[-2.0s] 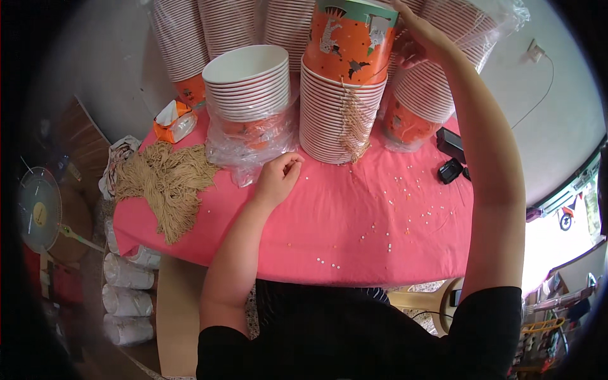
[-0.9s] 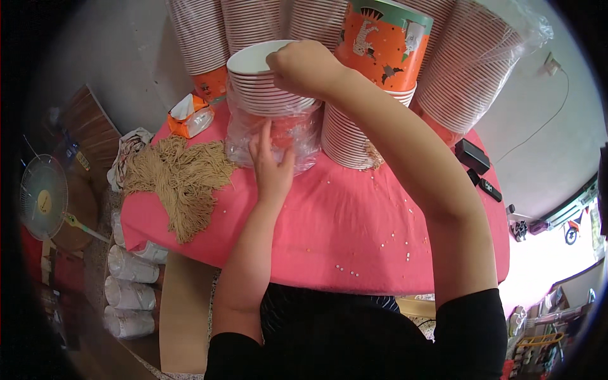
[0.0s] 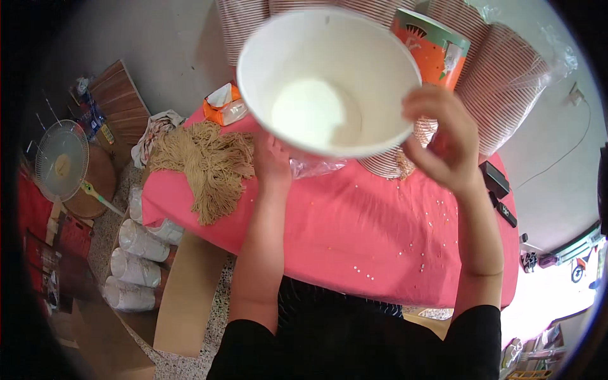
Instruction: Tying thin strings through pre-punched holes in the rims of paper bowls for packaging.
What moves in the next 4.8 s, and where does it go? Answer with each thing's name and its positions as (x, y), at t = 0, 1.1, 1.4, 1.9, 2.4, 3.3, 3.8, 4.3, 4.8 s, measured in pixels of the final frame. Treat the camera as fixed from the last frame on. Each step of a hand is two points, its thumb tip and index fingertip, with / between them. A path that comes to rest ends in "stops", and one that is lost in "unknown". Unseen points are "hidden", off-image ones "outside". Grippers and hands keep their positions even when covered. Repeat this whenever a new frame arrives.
orange Halloween paper bowl: (328, 87) (384, 191) (385, 194) (389, 193) (386, 196) (388, 192) stops
thin tan string: hidden hidden hidden (347, 219) (350, 217) (361, 205) (374, 202) (378, 213) (369, 213)
left hand: (275, 127)/(275, 114) (260, 175)/(260, 174) (264, 175)/(264, 174) (344, 224)/(343, 220) (351, 222)/(343, 214) (348, 217)/(344, 210) (305, 229)/(314, 226) (318, 234)/(327, 219) (336, 207)/(340, 205)
right hand: (406, 133)/(411, 110) (401, 240)/(397, 228) (403, 241)/(400, 227) (394, 241)/(389, 226) (380, 216)/(378, 208) (385, 200)/(388, 195) (500, 138)/(499, 136) (494, 147)/(491, 140) (401, 208)/(393, 191)

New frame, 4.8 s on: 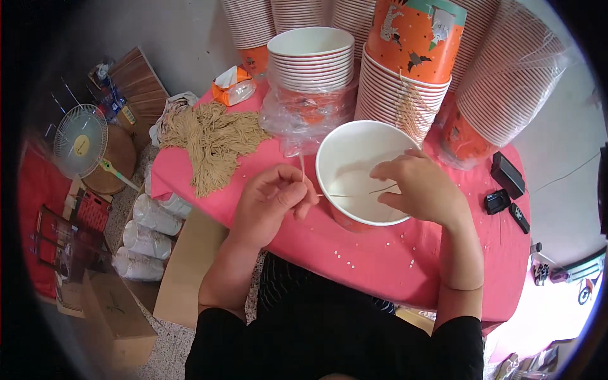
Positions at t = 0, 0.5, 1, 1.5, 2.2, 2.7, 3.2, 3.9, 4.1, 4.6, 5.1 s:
thin tan string: (344, 196) (351, 200) (349, 183) (342, 183) (362, 193) (361, 211) (352, 219) (336, 198) (334, 201) (338, 198) (343, 192)
left hand: (301, 185)/(307, 184) (331, 183)/(331, 175) (338, 194)/(341, 192) (330, 186)/(337, 184) (334, 194)/(340, 196) (340, 198)/(343, 191) (338, 201)/(337, 198) (327, 188)/(329, 184) (324, 190)/(330, 192) (324, 195)/(332, 195) (329, 196)/(331, 186)
right hand: (386, 194)/(378, 175) (369, 197)/(368, 190) (361, 179)/(360, 170) (356, 189)/(357, 178) (368, 185)/(372, 182) (357, 194)/(359, 189) (354, 199)/(353, 197) (343, 201)/(353, 193) (342, 205)/(346, 197) (342, 204)/(348, 196) (350, 196)/(355, 188)

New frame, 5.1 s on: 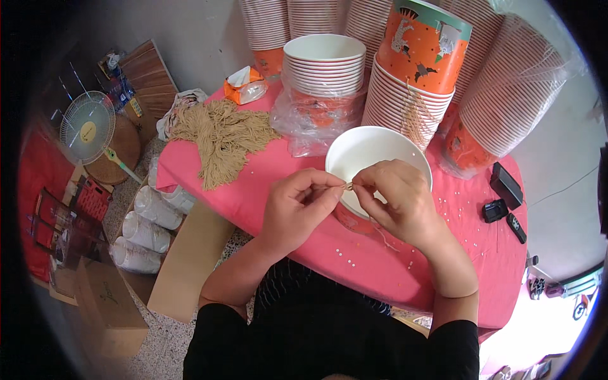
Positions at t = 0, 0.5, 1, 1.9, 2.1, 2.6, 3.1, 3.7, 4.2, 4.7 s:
thin tan string: (351, 188) (361, 206) (360, 210) (358, 197) (360, 197) (363, 202) (361, 200) (384, 183) (421, 171) (420, 163)
left hand: (338, 191)/(340, 182) (340, 187)/(340, 177) (338, 192)/(341, 188) (339, 190)/(339, 183) (339, 191)/(340, 187) (352, 191)/(354, 182) (346, 191)/(350, 187) (341, 204)/(341, 198) (341, 206)/(345, 198) (359, 236)/(363, 210)
right hand: (358, 192)/(363, 184) (358, 190)/(365, 182) (357, 193)/(364, 187) (365, 190)/(371, 182) (367, 190)/(374, 181) (371, 191)/(377, 181) (363, 197)/(369, 190) (402, 196)/(404, 176) (468, 148)/(475, 148) (462, 145)/(469, 144)

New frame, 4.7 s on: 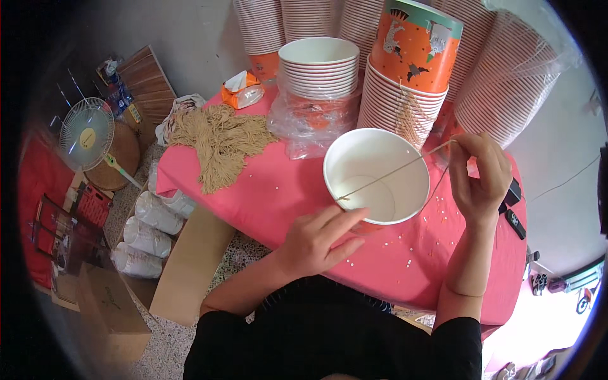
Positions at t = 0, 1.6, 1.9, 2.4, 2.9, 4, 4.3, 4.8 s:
orange Halloween paper bowl: (375, 180) (345, 179) (350, 181) (347, 180) (366, 172) (376, 173) (373, 172) (357, 178)
thin tan string: (413, 161) (328, 154) (348, 173) (353, 174) (354, 171) (385, 162) (379, 166) (368, 193)
left hand: (356, 235)/(359, 210) (336, 207)/(330, 200) (355, 210)/(347, 205) (356, 235)/(357, 221) (344, 238)/(349, 236) (343, 204)/(345, 189) (350, 214)/(346, 210) (316, 202)/(310, 200)
right hand: (454, 142)/(461, 142) (382, 189)/(376, 157) (365, 214)/(356, 199) (391, 203)/(386, 199) (386, 228)/(395, 226) (377, 222)/(370, 213) (371, 216)/(363, 208) (380, 200)/(373, 189)

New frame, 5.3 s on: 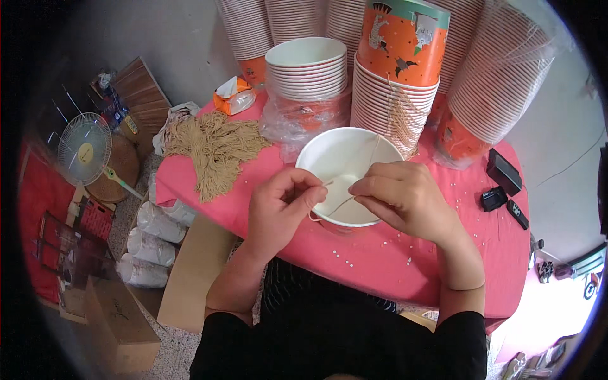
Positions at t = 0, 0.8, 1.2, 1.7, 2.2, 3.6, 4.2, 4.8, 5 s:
thin tan string: (344, 201) (330, 197) (349, 194) (340, 208) (333, 212) (327, 210) (332, 206) (338, 200) (338, 200)
left hand: (320, 189)/(317, 183) (315, 200)/(320, 197) (323, 206)/(328, 203) (324, 212)/(331, 211) (332, 218)/(333, 211) (315, 206)/(320, 208) (322, 211)/(321, 205) (317, 216)/(315, 209) (311, 217)/(310, 211)
right hand: (363, 200)/(361, 193) (344, 211)/(344, 200) (361, 199)/(362, 189) (353, 211)/(355, 204) (344, 212)/(347, 205) (339, 217)/(339, 210) (343, 209)/(347, 204) (354, 200)/(357, 194) (356, 202)/(357, 192)

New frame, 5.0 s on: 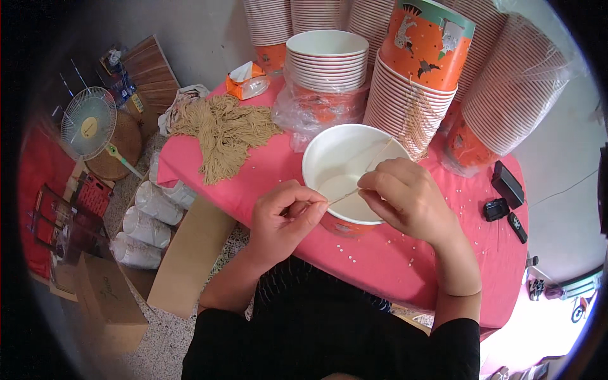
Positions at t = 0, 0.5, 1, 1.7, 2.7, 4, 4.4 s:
orange Halloween paper bowl: (356, 179) (356, 179) (360, 172) (367, 178) (353, 167) (431, 38) (430, 44)
thin tan string: (351, 193) (358, 191) (365, 181) (377, 169) (349, 160) (427, 78) (427, 78)
left hand: (322, 207)/(322, 201) (347, 199)/(351, 187) (324, 193)/(322, 187) (301, 191)/(313, 177) (291, 147)/(293, 142) (324, 145)/(325, 139) (325, 146)/(327, 141)
right hand: (370, 196)/(372, 186) (374, 205)/(377, 191) (387, 197)/(384, 177) (422, 160)/(426, 152) (400, 218)/(398, 173) (475, 6)/(478, 42) (474, 14)/(472, 52)

